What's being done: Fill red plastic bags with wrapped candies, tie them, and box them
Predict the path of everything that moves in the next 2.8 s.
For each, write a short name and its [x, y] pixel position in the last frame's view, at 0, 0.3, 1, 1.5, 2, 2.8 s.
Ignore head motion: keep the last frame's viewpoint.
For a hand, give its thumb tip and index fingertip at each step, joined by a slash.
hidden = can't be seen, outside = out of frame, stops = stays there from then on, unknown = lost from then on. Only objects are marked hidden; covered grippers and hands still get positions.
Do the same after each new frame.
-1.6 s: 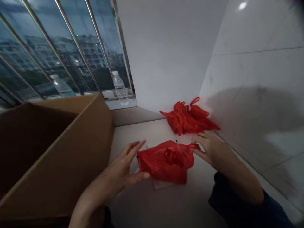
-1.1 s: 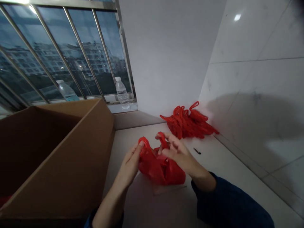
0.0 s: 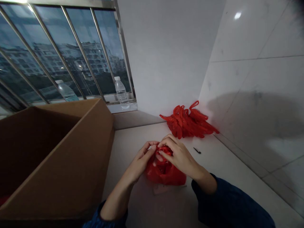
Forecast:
red plastic bag of candies: [165, 170] [165, 170] [163, 169] [160, 162] [160, 170] [149, 167]
left hand: [158, 146]/[161, 147] [159, 150]/[161, 148] [156, 150]/[154, 141] [138, 139]/[133, 134] [154, 150]/[152, 140] [151, 143]/[150, 147]
right hand: [161, 150]/[160, 149] [164, 150]/[164, 153] [163, 152]/[156, 155] [181, 158]/[187, 162] [157, 151]/[158, 156] [145, 182]/[142, 160]

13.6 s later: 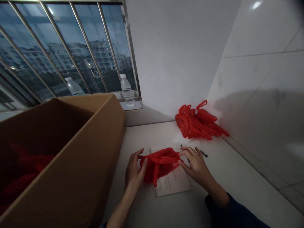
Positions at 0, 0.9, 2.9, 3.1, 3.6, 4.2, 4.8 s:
red plastic bag of candies: [161, 163] [164, 163] [173, 171] [168, 174] [170, 177] [171, 179] [170, 181]
left hand: [145, 158]/[144, 150] [158, 168]/[160, 160] [157, 176]/[155, 175] [147, 184]/[144, 169] [159, 176]/[157, 182] [157, 181]/[157, 171] [156, 171]/[158, 175]
right hand: [181, 160]/[180, 157] [174, 161]/[173, 154] [181, 176]/[179, 171] [174, 176]/[174, 159] unknown

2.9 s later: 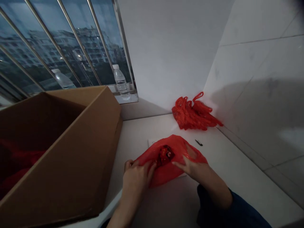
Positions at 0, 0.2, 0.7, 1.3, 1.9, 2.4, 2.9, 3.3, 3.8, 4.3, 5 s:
red plastic bag of candies: [169, 160] [164, 163] [166, 166] [167, 168] [166, 169] [165, 171] [165, 171] [165, 171] [165, 172] [165, 172] [167, 171]
red wrapped candy with white label: hidden hidden hidden hidden [158, 162] [157, 159] [158, 157] [158, 157] [158, 157] [158, 157] [159, 169]
left hand: [154, 166]/[152, 165] [144, 173]/[141, 161] [156, 166]/[154, 171] [155, 170]/[153, 161] [153, 161]/[155, 165] [148, 157]/[149, 169] [148, 157]/[149, 166] [149, 157]/[149, 166] [150, 158]/[150, 167] [150, 158]/[150, 167] [148, 159]/[150, 161]
right hand: [176, 164]/[175, 160] [170, 165]/[170, 150] unknown

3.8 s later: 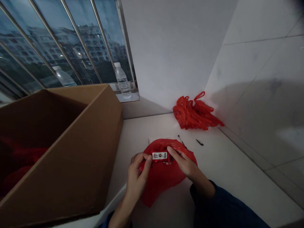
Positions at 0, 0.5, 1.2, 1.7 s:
red plastic bag of candies: [166, 170] [166, 170] [168, 169] [170, 163]
red wrapped candy with white label: [160, 156] [160, 156] [160, 167] [160, 167]
left hand: [151, 156]/[151, 165] [151, 156]/[151, 166] [149, 158]/[151, 159] [154, 159]/[154, 154]
right hand: [168, 146]/[167, 161] [168, 147]/[166, 161] [165, 155]/[164, 154] [174, 148]/[170, 151]

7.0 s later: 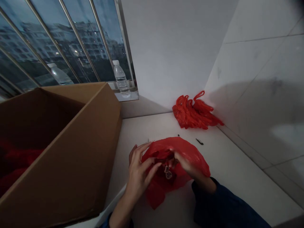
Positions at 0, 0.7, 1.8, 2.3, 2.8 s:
left hand: [156, 162]/[158, 161] [158, 164]/[158, 153] [153, 162]/[155, 155] [162, 167]/[165, 157] [157, 163]/[157, 150]
right hand: [171, 147]/[165, 154] [166, 156]/[171, 162] unknown

